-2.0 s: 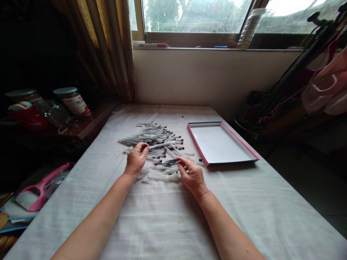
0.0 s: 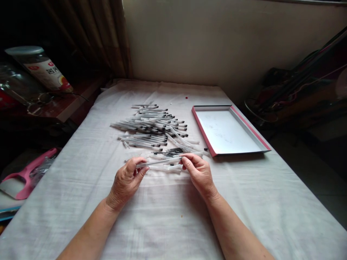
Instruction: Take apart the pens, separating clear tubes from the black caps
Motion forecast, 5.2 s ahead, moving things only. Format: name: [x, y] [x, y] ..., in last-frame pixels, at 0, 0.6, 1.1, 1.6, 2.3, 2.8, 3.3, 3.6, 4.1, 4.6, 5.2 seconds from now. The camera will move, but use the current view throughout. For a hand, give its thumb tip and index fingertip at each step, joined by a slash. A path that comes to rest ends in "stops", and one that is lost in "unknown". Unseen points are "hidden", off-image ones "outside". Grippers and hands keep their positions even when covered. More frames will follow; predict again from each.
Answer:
clear pen with black cap: [160, 162] [160, 161] [160, 162] [160, 162] [158, 156] [163, 163] [146, 156] [144, 157] [160, 165] [163, 169] [155, 174]
left hand: [147, 167]/[146, 161] [145, 164]/[145, 160] [146, 166]/[146, 159] [146, 167]/[147, 164] [143, 163]/[144, 167] [146, 168]/[147, 170] [131, 160]/[130, 161] [129, 160]/[128, 161] [142, 167]/[141, 166] [151, 172]/[147, 181] [142, 172]/[131, 188]
right hand: [182, 158]/[179, 158] [182, 158]/[179, 158] [182, 158]/[179, 158] [182, 159]/[179, 158] [184, 159]/[180, 158] [183, 159]/[180, 157] [197, 150]/[196, 151] [196, 151]/[194, 152] [184, 158]/[182, 167] [179, 162]/[180, 174] [172, 173]/[169, 177]

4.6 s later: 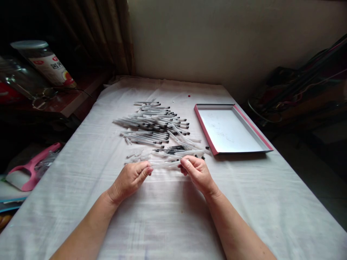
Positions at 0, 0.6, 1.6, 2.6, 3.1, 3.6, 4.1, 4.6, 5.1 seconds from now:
clear pen with black cap: [164, 165] [157, 170] [156, 167] hidden hidden hidden hidden hidden hidden
clear pen with black cap: hidden hidden hidden [147, 143] [146, 143] [159, 160] [160, 161] [159, 161] [157, 159]
left hand: [152, 168]/[149, 177] [144, 167]/[133, 183] [142, 166]/[127, 180] [139, 144]/[140, 142] [138, 144]/[138, 143] [144, 163]/[145, 161] [144, 164]/[145, 162] [144, 165]/[144, 163] [143, 164]/[141, 160]
right hand: [181, 158]/[181, 171] [173, 170]/[170, 173] [175, 165]/[181, 176] [176, 160]/[174, 158] [178, 158]/[175, 158] [177, 160]/[174, 164] [177, 160]/[172, 159] [177, 160]/[172, 158] [179, 159]/[175, 158]

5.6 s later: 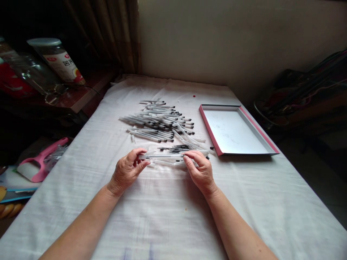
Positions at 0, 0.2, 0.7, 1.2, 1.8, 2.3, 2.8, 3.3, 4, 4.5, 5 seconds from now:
clear pen with black cap: [163, 155] [164, 156] [164, 155] [163, 156] [161, 155] [159, 155] [145, 152] [157, 154] [165, 159] [171, 155] hidden
left hand: [147, 160]/[146, 154] [146, 159]/[145, 156] [146, 160]/[146, 155] [144, 158]/[143, 160] [139, 150]/[136, 168] [139, 150]/[136, 168] [130, 147]/[129, 163] [140, 152]/[137, 165] [148, 156]/[142, 168] [144, 153]/[142, 154] [146, 154]/[147, 151]
right hand: [185, 157]/[181, 156] [185, 157]/[181, 156] [186, 157]/[182, 156] [185, 157]/[182, 155] [187, 155]/[183, 153] [187, 155]/[182, 150] [196, 150]/[193, 150] [190, 152]/[187, 153] [186, 159]/[185, 171] [189, 153]/[187, 154] [189, 153]/[185, 151]

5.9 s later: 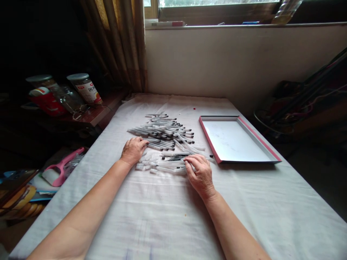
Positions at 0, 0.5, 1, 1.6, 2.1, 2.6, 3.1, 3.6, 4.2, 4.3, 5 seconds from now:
clear pen with black cap: [155, 147] [154, 148] [167, 165] [167, 165] [165, 164] [165, 162] [166, 163] [166, 162] [166, 159] [165, 158] [166, 163]
left hand: [145, 147]/[147, 144] [147, 148]/[147, 148] [155, 167]/[157, 164] [155, 168]/[155, 167] [152, 166]/[150, 165] [150, 164]/[149, 164] [151, 164]/[150, 164] [152, 165]/[150, 161] [149, 162]/[149, 165] [148, 160]/[148, 164] [151, 164]/[151, 166]
right hand: [187, 161]/[183, 162] [184, 163]/[180, 161] [180, 164]/[178, 167] [181, 166]/[176, 165] [183, 163]/[180, 163] [184, 163]/[181, 162] [184, 163]/[181, 162] [185, 163]/[181, 161] [189, 160]/[186, 158] [190, 159]/[187, 157] [185, 162]/[182, 163]

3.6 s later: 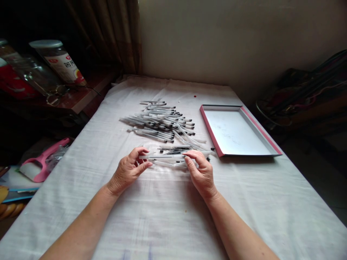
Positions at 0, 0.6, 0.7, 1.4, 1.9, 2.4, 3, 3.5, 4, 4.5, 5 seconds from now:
clear pen with black cap: [165, 157] [165, 153] [164, 152] [165, 158] [152, 150] [167, 162] [171, 157] hidden hidden hidden hidden
clear pen with black cap: hidden hidden hidden hidden hidden hidden hidden [147, 135] [147, 132] [164, 162] [164, 162]
left hand: [149, 161]/[147, 155] [147, 157]/[146, 160] [145, 155]/[144, 159] [148, 159]/[148, 161] [134, 152]/[133, 153] [152, 163]/[153, 160] [142, 148]/[141, 149] [137, 137]/[140, 135] [138, 134]/[140, 132] [149, 161]/[152, 158] [151, 162]/[153, 159]
right hand: [187, 158]/[183, 156] [192, 155]/[188, 152] [192, 154]/[189, 151] [186, 157]/[184, 158] [200, 149]/[197, 148] [182, 160]/[182, 171] [191, 154]/[187, 155] [186, 157]/[183, 154] [188, 158]/[181, 156] [180, 160]/[178, 165] [179, 162]/[175, 164]

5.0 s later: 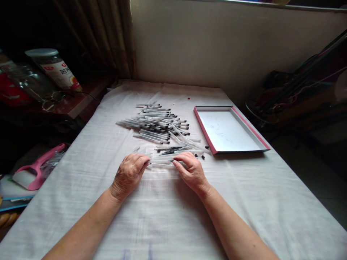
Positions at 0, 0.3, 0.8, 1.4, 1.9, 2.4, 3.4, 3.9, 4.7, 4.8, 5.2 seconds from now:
clear pen with black cap: [161, 162] [161, 159] [159, 158] [159, 158] [160, 158] [162, 159] [162, 160] [162, 155] [165, 156] [162, 157] [146, 153]
left hand: [148, 163]/[150, 159] [148, 164]/[148, 158] [146, 163]/[144, 159] [144, 163]/[144, 158] [145, 163]/[145, 157] [144, 163]/[145, 166] [144, 163]/[143, 171] [143, 161]/[143, 168] [143, 162]/[144, 164] [141, 162]/[142, 163] [130, 158]/[132, 164]
right hand: [175, 160]/[172, 162] [177, 159]/[174, 160] [179, 158]/[177, 158] [179, 158]/[177, 159] [179, 159]/[177, 158] [183, 156]/[180, 156] [181, 156]/[177, 155] [189, 149]/[185, 145] [190, 150]/[187, 152] [196, 148]/[193, 151] [198, 148]/[196, 151]

